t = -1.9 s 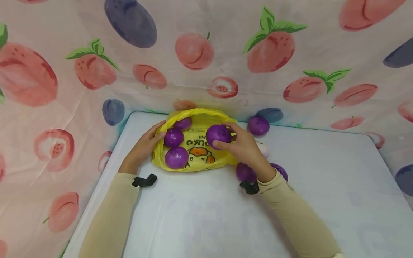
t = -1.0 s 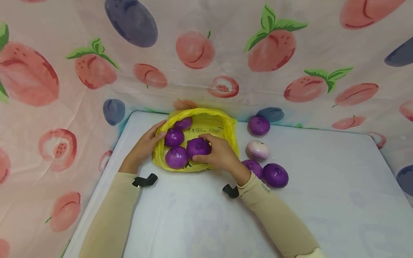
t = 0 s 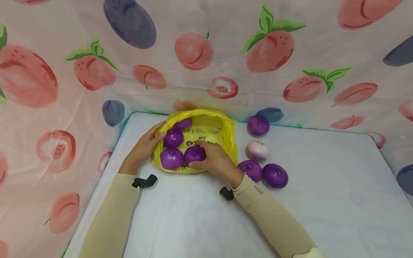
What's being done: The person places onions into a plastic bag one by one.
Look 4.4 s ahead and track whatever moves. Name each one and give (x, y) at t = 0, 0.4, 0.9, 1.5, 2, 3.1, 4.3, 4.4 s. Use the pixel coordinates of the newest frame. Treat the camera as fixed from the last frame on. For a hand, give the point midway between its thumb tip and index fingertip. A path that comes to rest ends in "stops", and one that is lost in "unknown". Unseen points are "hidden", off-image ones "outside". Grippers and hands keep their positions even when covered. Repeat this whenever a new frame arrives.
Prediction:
right hand: (193, 154) (192, 156) (193, 156) (203, 153) (216, 153) (262, 172) (273, 176) (273, 176)

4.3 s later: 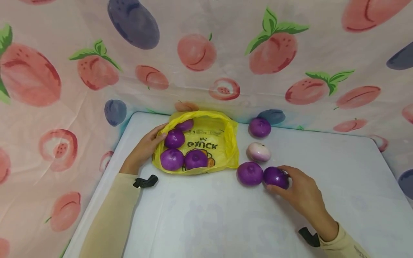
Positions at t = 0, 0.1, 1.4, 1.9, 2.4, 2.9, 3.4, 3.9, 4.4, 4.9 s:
dark purple onion: (276, 178) (276, 178) (243, 141) (225, 136) (210, 135) (196, 137) stops
right hand: (274, 178) (274, 178) (242, 140) (222, 136) (207, 135) (194, 137) (193, 138) (193, 139) (192, 140) (191, 137)

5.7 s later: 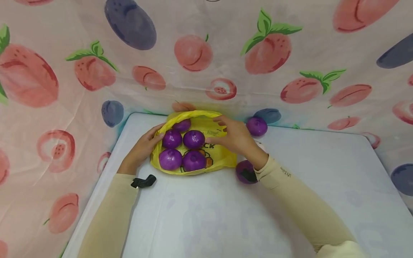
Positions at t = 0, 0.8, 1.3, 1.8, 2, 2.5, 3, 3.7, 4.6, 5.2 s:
purple onion: (257, 126) (255, 125) (256, 126) (257, 126) (257, 127) (257, 127) (258, 126) (242, 126) (216, 147) (212, 149)
right hand: (211, 130) (247, 123) (258, 125) (259, 125) (259, 125) (259, 126) (259, 124) (244, 125) (216, 147) (212, 149)

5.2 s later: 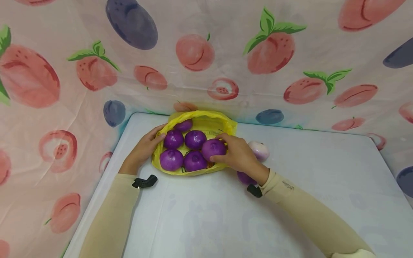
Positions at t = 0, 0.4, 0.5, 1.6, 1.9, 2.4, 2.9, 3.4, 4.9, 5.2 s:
right hand: (214, 149) (214, 152) (214, 152) (219, 151) (232, 146) (253, 144) (255, 149) (255, 148) (259, 148) (260, 147)

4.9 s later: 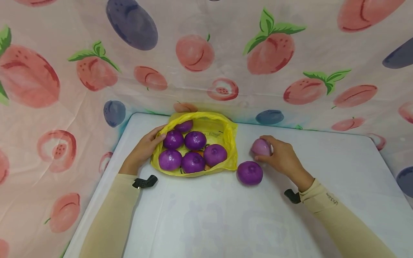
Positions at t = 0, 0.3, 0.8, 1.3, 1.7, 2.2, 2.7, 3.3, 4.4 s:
pale pinkish-white onion: (261, 148) (262, 147) (253, 140) (235, 138) (226, 138) (218, 138) (218, 137) (216, 138) (215, 140)
right hand: (259, 148) (260, 147) (251, 139) (232, 136) (221, 136) (213, 136) (214, 135) (213, 136) (215, 138)

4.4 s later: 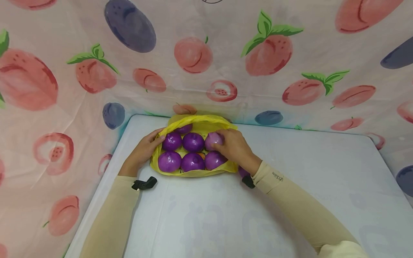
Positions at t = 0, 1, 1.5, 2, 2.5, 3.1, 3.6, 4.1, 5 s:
purple onion: (243, 172) (243, 172) (243, 172) (243, 172) (243, 172) (251, 170) (253, 168) (253, 158) (221, 148)
right hand: (214, 139) (216, 145) (219, 149) (224, 145) (243, 155) (249, 168) (251, 168) (250, 156) (219, 144)

